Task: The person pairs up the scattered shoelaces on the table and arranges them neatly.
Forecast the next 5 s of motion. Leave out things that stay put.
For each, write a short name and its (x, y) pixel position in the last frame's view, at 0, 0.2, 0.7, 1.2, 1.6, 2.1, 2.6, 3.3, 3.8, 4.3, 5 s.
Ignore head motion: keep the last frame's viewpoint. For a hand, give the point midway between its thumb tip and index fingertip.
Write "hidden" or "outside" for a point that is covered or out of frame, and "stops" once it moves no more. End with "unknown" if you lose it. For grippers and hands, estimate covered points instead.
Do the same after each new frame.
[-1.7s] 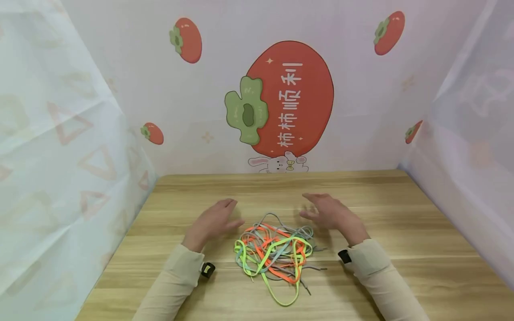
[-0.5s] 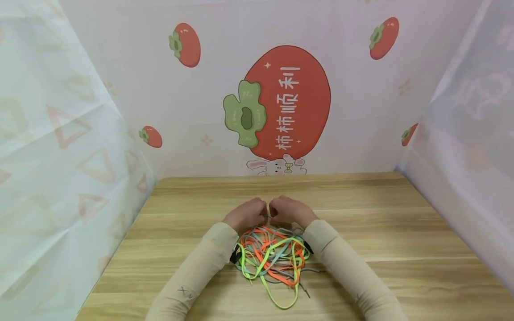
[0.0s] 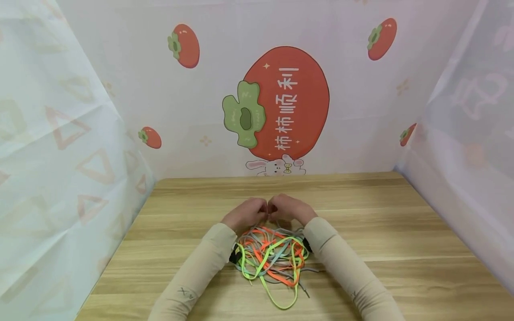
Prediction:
left hand: (264, 216) (264, 213) (265, 210) (260, 214) (252, 216) (236, 217) (217, 217) (190, 219) (182, 221) (170, 222) (155, 223)
right hand: (265, 218) (265, 214) (264, 212) (271, 215) (279, 217) (293, 216) (303, 214) (317, 213) (329, 214) (341, 216) (370, 216)

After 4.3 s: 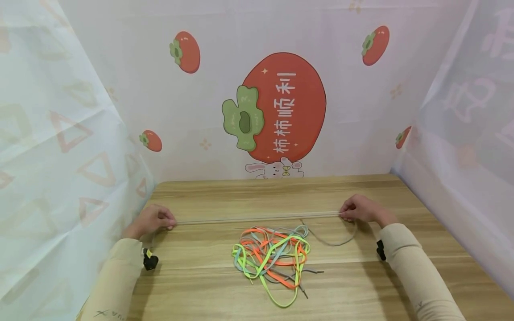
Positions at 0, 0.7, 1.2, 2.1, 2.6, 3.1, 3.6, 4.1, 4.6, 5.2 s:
gray shoelace: (261, 218) (265, 219) (275, 219) (280, 216) (279, 220) stops
left hand: (170, 224) (155, 225) (154, 225) (147, 224) (151, 225) (155, 227) (155, 224) (174, 214) (203, 213) (250, 220)
right hand: (339, 217) (368, 217) (400, 221) (418, 215) unknown

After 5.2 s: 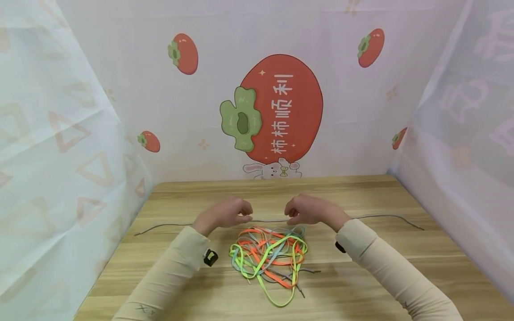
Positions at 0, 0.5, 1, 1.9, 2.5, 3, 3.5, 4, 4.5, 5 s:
gray shoelace: (267, 232) (267, 232) (272, 230) (271, 225) (271, 221) (268, 218) (267, 217) (265, 216) stops
left hand: (247, 220) (265, 225) (269, 230) (270, 228) (261, 225) (249, 222) (238, 222) (225, 222) (214, 221) (197, 223)
right hand: (284, 223) (274, 233) (270, 234) (270, 230) (274, 227) (280, 223) (287, 222) (295, 220) (304, 219) (315, 218)

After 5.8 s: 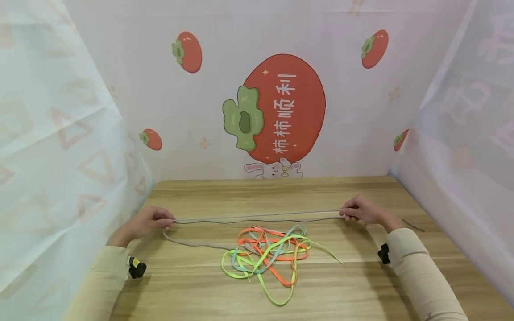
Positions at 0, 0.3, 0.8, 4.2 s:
gray shoelace: (261, 215) (261, 215) (266, 216) (276, 216)
left hand: (168, 223) (159, 223) (147, 224) (147, 214)
right hand: (339, 215) (351, 214) (374, 217) unknown

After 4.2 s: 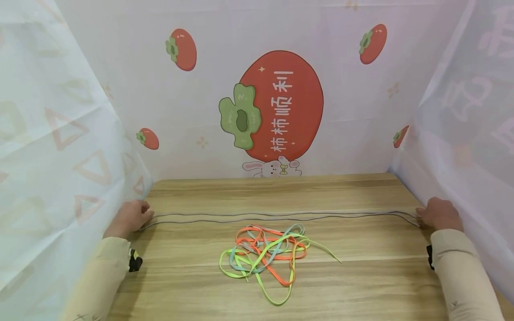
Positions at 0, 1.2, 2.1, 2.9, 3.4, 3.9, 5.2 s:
left hand: (145, 214) (232, 229) (262, 256) (260, 254) (265, 252) (265, 250) (253, 245)

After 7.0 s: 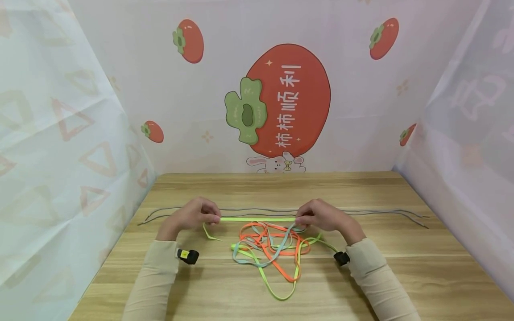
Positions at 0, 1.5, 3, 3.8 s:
neon green shoelace: (259, 219) (260, 216) (273, 215) (275, 210)
left hand: (214, 221) (194, 221) (190, 222) (179, 215)
right hand: (294, 225) (318, 218) (351, 212) (365, 209)

